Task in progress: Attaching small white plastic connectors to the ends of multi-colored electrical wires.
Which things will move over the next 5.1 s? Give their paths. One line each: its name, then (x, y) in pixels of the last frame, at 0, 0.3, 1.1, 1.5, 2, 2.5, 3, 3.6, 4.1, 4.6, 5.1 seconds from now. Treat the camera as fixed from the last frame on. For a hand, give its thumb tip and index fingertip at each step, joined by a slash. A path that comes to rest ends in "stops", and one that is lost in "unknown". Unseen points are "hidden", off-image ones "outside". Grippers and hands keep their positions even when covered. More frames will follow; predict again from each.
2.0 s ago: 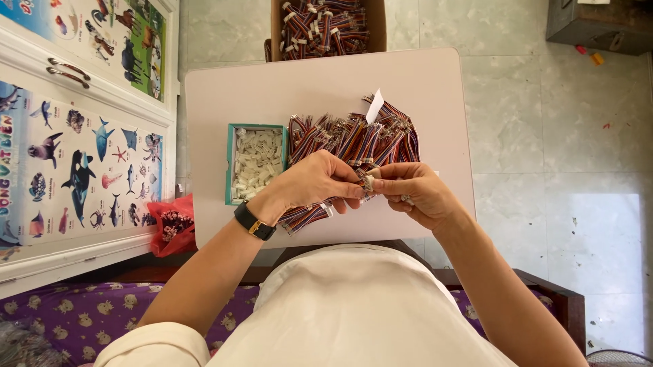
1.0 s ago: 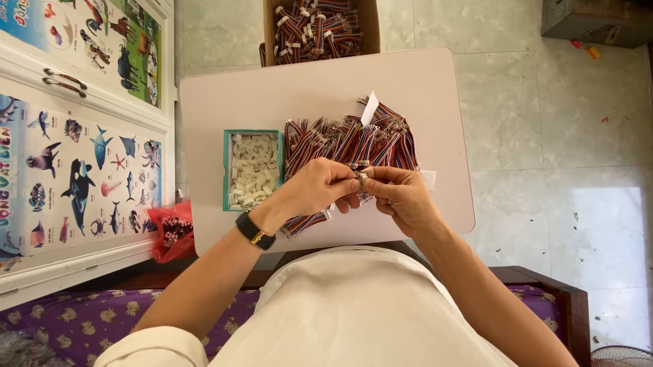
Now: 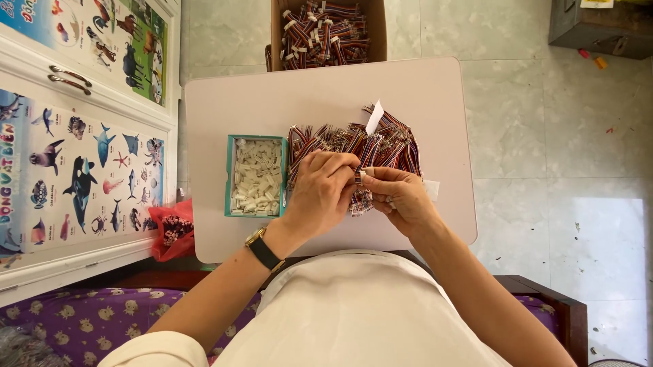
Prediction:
multicolored ribbon wire: hidden hidden (361, 170) (356, 173) (355, 204) (349, 214) (321, 203) (287, 215) (305, 217) (309, 229) (314, 223)
small white connector: hidden hidden hidden hidden hidden hidden hidden hidden (342, 212) (353, 207) (357, 204)
handful of white connectors: (392, 204) (383, 207) (392, 195) (387, 210) (390, 204) (393, 198) (396, 193) (389, 194) (355, 194) (384, 218) (388, 219)
left hand: (353, 185)/(353, 185) (347, 191)/(346, 191) (355, 167)/(350, 170) (366, 182)/(363, 193) (373, 183)/(380, 189) (371, 194)/(377, 198) (338, 193)/(346, 196) (293, 213)/(299, 216) (318, 214)/(324, 220) (340, 221)/(344, 224) (344, 217)/(344, 222)
right hand: (363, 178)/(363, 172) (357, 183)/(356, 177) (377, 166)/(373, 179) (366, 188)/(361, 190) (386, 167)/(377, 176) (369, 172)/(361, 171) (390, 172)/(377, 163) (373, 172)/(362, 162) (344, 211)/(335, 184) (360, 205)/(350, 194) (365, 204)/(356, 191)

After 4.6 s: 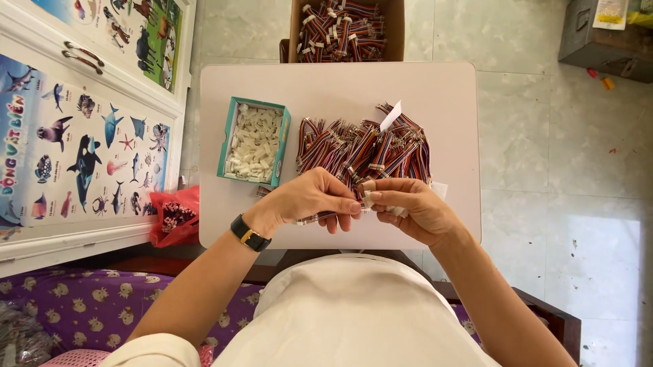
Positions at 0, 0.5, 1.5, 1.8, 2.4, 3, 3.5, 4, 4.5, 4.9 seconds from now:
multicolored ribbon wire: (324, 215) (331, 208) (330, 205) (329, 201) (353, 188) (359, 174) (350, 180) (349, 175) (297, 199) hidden
small white connector: (368, 198) (373, 195) (369, 192) (370, 192) (369, 186) (369, 176) (357, 183) (361, 176) hidden hidden
left hand: (357, 209)/(360, 213) (362, 205)/(361, 210) (358, 205)/(361, 205) (359, 202)/(361, 201) (361, 196)/(362, 196) (360, 180)/(360, 191) (352, 184)/(353, 192) (352, 180)/(349, 188) (303, 205)/(299, 199) (371, 162)/(364, 165)
right hand: (376, 196)/(366, 185) (382, 195)/(373, 182) (379, 190)/(372, 182) (379, 193)/(374, 181) (374, 186)/(372, 178) (371, 178)/(371, 168) (359, 188)/(359, 178) (364, 179)/(362, 171) (380, 162)/(393, 174) (383, 165)/(386, 167)

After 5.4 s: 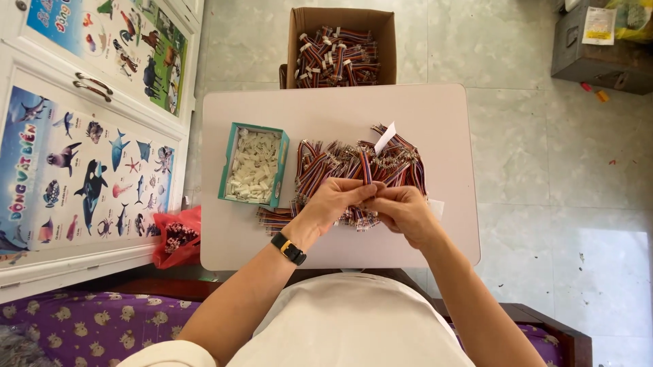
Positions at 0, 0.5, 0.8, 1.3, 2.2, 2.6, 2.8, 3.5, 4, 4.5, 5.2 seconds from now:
multicolored ribbon wire: (367, 173) (353, 223) (345, 220) (342, 227) (324, 220) (324, 218) (321, 216) (324, 216) (349, 206) (356, 203) (357, 203)
left hand: (374, 188)/(378, 187) (371, 208)/(379, 210) (366, 196)/(372, 202) (360, 218)/(366, 226) (356, 216)/(355, 221) (354, 213)/(354, 219) (351, 211)/(352, 216) (353, 214)/(356, 212) (356, 212)/(354, 220) (360, 206)/(360, 217) (359, 211)/(359, 220)
right hand: (372, 202)/(367, 203) (380, 184)/(371, 183) (376, 182)/(370, 182) (377, 207)/(366, 195) (377, 205)/(370, 196) (375, 201)/(367, 194) (372, 205)/(368, 194) (369, 207)/(367, 198) (360, 212)/(362, 205) (371, 204)/(372, 197) (367, 212)/(368, 204)

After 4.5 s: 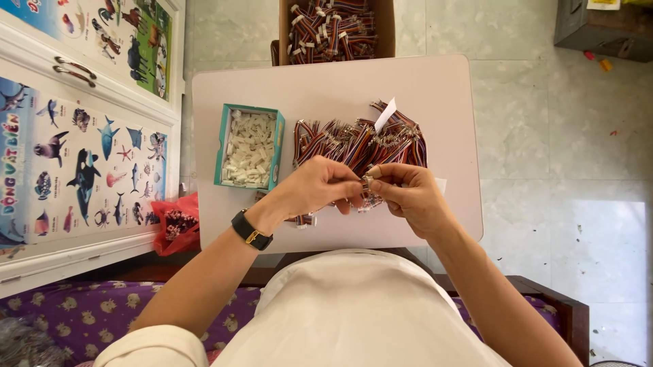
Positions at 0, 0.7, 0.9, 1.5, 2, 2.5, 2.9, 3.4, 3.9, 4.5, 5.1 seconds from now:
multicolored ribbon wire: (357, 185) (359, 184) (363, 185) (356, 183) (357, 182) (292, 200) hidden hidden hidden hidden hidden
multicolored ribbon wire: hidden hidden hidden hidden hidden hidden (397, 159) (381, 164) (368, 209) (353, 196) (338, 204)
left hand: (362, 188)/(362, 198) (361, 192)/(361, 201) (366, 193)/(366, 206) (357, 187)/(355, 192) (355, 185)/(352, 191) (297, 207)/(298, 205) (378, 172)/(365, 159) (383, 183)/(386, 182) (387, 187)/(395, 191) (369, 177)/(376, 182) (372, 195)/(372, 205)
right hand: (373, 184)/(374, 177) (369, 193)/(370, 185) (373, 190)/(375, 181) (372, 190)/(370, 182) (368, 193)/(367, 185) (392, 173)/(392, 174) (403, 164)/(399, 171) (378, 193)/(378, 196) (398, 167)/(387, 169) (402, 167)/(384, 161) (380, 177)/(371, 167)

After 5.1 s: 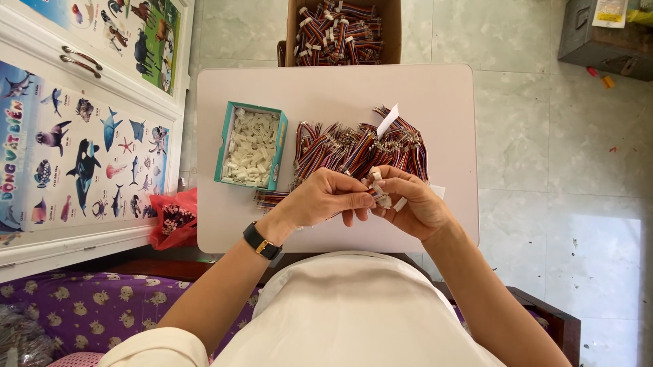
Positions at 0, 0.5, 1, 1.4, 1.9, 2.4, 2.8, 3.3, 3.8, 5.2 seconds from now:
multicolored ribbon wire: (337, 208) (339, 199) (333, 195) (333, 195) (331, 198) (345, 196) (362, 185) (355, 191) (365, 184) (334, 198)
small white connector: (375, 188) (374, 184) (376, 186) (377, 187) (376, 190) (375, 189) (372, 187) (378, 185) (376, 182) (344, 197)
handful of white connectors: (390, 201) (397, 202) (407, 199) (409, 201) (407, 205) (411, 206) hidden hidden hidden hidden
left hand: (371, 200)/(370, 210) (368, 189)/(368, 197) (364, 192)/(362, 200) (364, 191)/(364, 198) (364, 195)/(364, 201) (365, 200)/(366, 201) (366, 195)/(365, 201) (366, 179)/(370, 190) (368, 185)/(368, 196) (337, 203)/(333, 209)
right hand: (380, 183)/(371, 173) (378, 188)/(371, 180) (386, 189)/(377, 175) (387, 189)/(378, 174) (387, 192)/(378, 177) (383, 192)/(377, 179) (373, 195)/(374, 188) (380, 188)/(379, 178) (375, 188)/(376, 179) (344, 202)/(343, 194)

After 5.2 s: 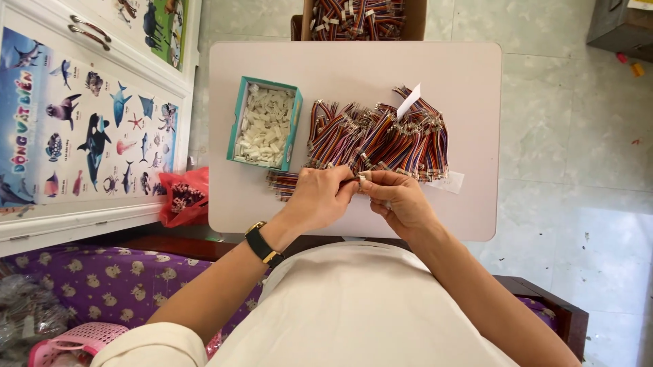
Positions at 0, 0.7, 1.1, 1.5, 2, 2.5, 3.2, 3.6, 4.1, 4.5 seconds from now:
multicolored ribbon wire: hidden (432, 149) (437, 151) (425, 154) (390, 166) (375, 190) (361, 183) (360, 161) (364, 170) (357, 171)
handful of white connectors: hidden hidden hidden hidden hidden hidden (417, 181) (432, 168) hidden hidden
left hand: (354, 185)/(350, 191) (357, 177)/(350, 174) (412, 174)/(394, 161) (424, 179)/(408, 160) (391, 142)/(402, 142) (404, 167)/(407, 173) (386, 174)/(385, 179) (369, 159)/(375, 162) (378, 164)/(380, 173) (371, 168)/(375, 177)
right hand: (362, 183)/(361, 175) (435, 151)/(428, 165) (435, 164)/(427, 175) (424, 175)/(419, 179) (395, 192)/(390, 195) (421, 152)/(409, 151) (416, 165)/(399, 150) (428, 153)/(422, 141) (411, 113)/(413, 115) (404, 113)/(401, 110)

